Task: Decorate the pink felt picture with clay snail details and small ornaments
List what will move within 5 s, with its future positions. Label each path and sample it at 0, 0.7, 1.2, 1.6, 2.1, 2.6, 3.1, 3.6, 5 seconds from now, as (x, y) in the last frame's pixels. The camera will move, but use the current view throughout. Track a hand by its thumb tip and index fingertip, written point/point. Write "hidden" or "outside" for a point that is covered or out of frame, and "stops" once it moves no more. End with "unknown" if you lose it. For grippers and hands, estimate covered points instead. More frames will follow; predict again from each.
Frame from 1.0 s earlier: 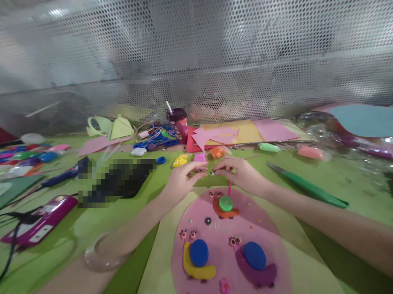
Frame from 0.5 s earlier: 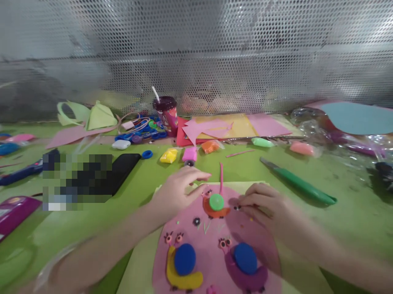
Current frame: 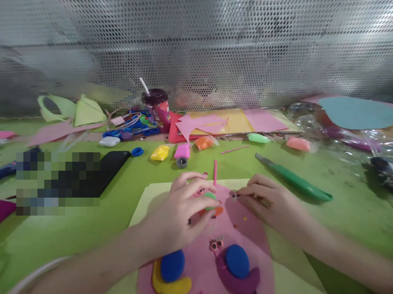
small black and white clay ornament: (235, 196) (231, 216) (229, 216) (228, 214) hidden hidden hidden hidden hidden
left hand: (210, 208)/(221, 209) (217, 227)/(228, 221) (214, 226)/(227, 220) (216, 236)/(232, 219) (216, 235)/(231, 219) (208, 222)/(227, 205) (201, 218)/(221, 206) (202, 211)/(219, 206) (200, 203)/(215, 199)
right hand: (245, 193)/(238, 199) (242, 211)/(232, 216) (243, 210)/(231, 215) (247, 220)/(243, 231) (246, 221)/(247, 236) (245, 225)/(244, 235) (244, 219)/(246, 234) (242, 226)/(248, 237) (243, 226)/(234, 219)

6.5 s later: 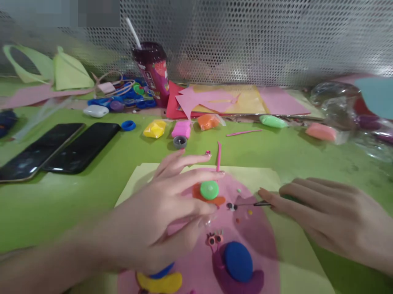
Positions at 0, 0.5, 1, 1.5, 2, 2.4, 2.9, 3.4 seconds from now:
green utility knife: (284, 198) (280, 193) (275, 185) (272, 186) (273, 186) (276, 183) (275, 184) (273, 186)
left hand: (194, 212)/(209, 226) (203, 210)/(224, 204) (214, 227)/(233, 219) (215, 222)/(234, 215) (214, 222)/(235, 217) (212, 223)/(236, 216) (214, 226)/(235, 217) (216, 224)/(234, 217)
right hand: (297, 201)/(267, 196) (298, 195)/(265, 190) (289, 181)/(260, 187) (291, 182)/(258, 187) (280, 185)/(255, 190) (278, 183)/(259, 186) (282, 184)/(258, 187) (280, 184)/(256, 189)

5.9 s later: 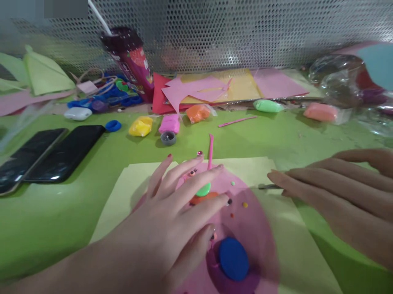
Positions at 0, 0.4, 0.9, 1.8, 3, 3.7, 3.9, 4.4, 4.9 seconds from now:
green utility knife: hidden (298, 157) (253, 125) (211, 140) (209, 131) (204, 137) (200, 139) (201, 140) (201, 143)
left hand: (202, 221)/(224, 203) (201, 219)/(218, 206) (201, 220)/(214, 212) (207, 227)/(223, 218) (207, 225)/(228, 208) (203, 222)/(221, 213) (205, 222)/(221, 213) (207, 224)/(225, 210) (207, 225)/(222, 213)

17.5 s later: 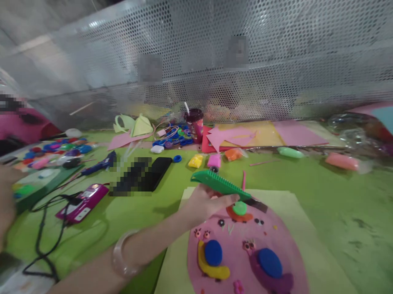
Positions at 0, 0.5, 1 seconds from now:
left hand: (240, 196)/(238, 191) (234, 201)/(234, 200) (237, 198)/(239, 198)

